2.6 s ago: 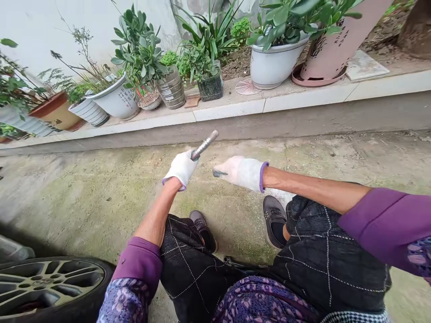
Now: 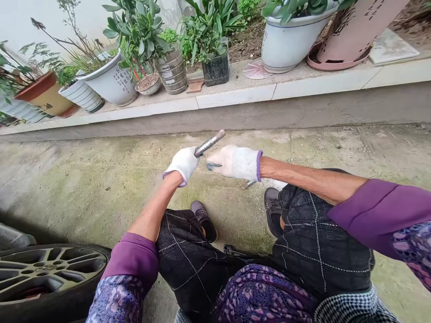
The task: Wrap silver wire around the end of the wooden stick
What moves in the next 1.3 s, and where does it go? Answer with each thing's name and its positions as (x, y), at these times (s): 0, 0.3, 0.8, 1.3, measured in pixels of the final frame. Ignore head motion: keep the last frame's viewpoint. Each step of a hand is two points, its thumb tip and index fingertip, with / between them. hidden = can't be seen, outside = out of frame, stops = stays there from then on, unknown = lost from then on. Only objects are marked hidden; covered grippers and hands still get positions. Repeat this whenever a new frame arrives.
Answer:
right hand: (213, 167)/(215, 170) (218, 155)/(219, 156) (224, 156)/(221, 160) (215, 159)/(216, 161)

